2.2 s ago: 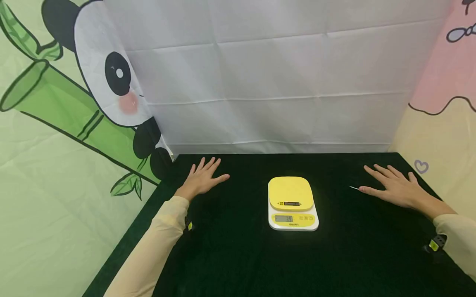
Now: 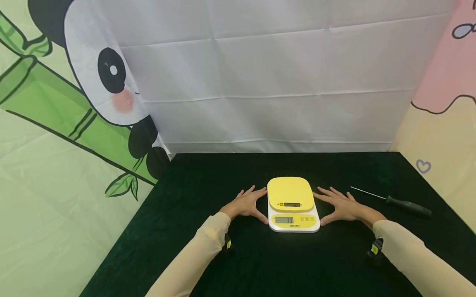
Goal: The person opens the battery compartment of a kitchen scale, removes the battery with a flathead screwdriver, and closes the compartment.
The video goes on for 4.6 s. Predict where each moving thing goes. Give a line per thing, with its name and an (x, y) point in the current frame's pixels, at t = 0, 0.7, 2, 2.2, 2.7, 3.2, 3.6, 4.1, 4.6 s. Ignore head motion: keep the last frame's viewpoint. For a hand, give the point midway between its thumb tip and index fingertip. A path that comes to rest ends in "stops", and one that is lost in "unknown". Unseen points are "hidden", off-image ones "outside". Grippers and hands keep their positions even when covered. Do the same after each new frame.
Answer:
yellow and white kitchen scale: (292, 205) (294, 198) (293, 190) (292, 187) (291, 183) (293, 182) (294, 183) (293, 181) (294, 193)
left hand: (262, 204) (261, 198) (258, 187) (258, 184) (259, 184) (261, 183) (262, 183) (263, 183) (264, 194)
right hand: (309, 207) (312, 202) (312, 188) (311, 187) (308, 187) (311, 187) (312, 187) (310, 188) (310, 197)

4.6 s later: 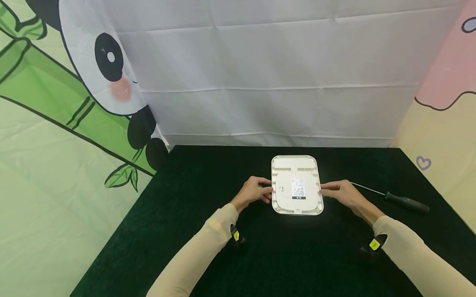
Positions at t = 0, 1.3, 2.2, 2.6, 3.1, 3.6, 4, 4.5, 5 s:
white battery cover: (283, 192) (283, 197) (286, 199) (290, 200) (294, 199) (297, 200) (299, 199) stops
left hand: (266, 186) (262, 165) (264, 169) (258, 173) (256, 179) (254, 185) (254, 188) (257, 183) (257, 187)
right hand: (311, 188) (310, 202) (309, 202) (315, 199) (319, 196) (319, 192) (319, 190) (315, 200) (316, 196)

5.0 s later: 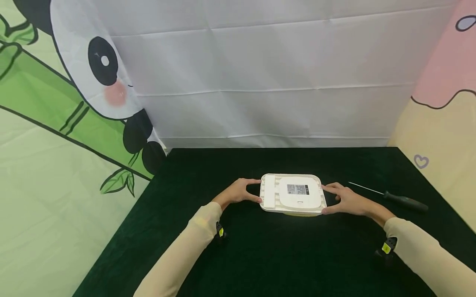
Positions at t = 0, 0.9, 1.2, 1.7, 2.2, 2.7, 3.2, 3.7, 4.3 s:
left hand: (255, 189) (260, 190) (266, 193) (265, 193) unknown
right hand: (315, 197) (306, 192) (297, 194) (295, 195) (295, 194) (296, 194) (296, 195) (295, 202) (296, 203)

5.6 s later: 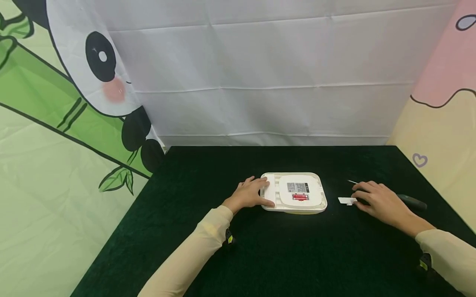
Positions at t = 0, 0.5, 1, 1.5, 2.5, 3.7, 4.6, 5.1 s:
dark-handled screwdriver: (391, 196) (388, 193) (388, 193) (368, 178) (333, 174) (349, 194) (348, 185) (342, 181)
right hand: (347, 201) (382, 193) (384, 196) (363, 180) (330, 172) (346, 194) (344, 183) (338, 180)

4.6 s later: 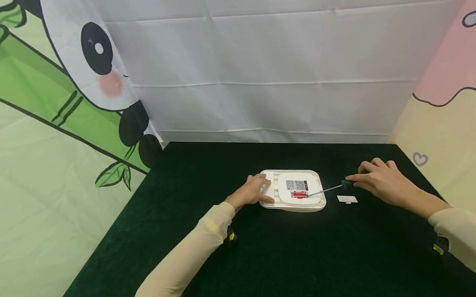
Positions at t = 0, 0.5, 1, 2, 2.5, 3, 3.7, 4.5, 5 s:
dark-handled screwdriver: (347, 184) (342, 181) (331, 174) (347, 191) (356, 188) (382, 185) stops
right hand: (343, 182) (338, 179) (327, 171) (344, 192) (355, 189) (380, 188) (381, 188) (323, 180) (302, 190)

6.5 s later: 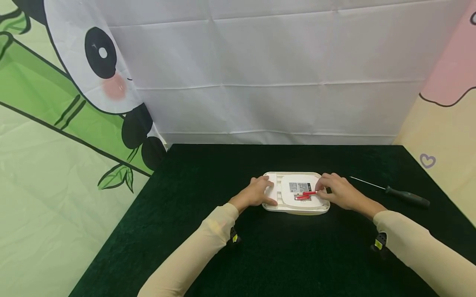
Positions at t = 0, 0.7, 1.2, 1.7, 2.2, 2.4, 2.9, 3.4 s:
red battery: (310, 193) (356, 192) (381, 199) stops
right hand: (310, 192) (355, 193) (379, 201) (380, 202) (347, 190) (325, 188) (297, 197) (297, 198)

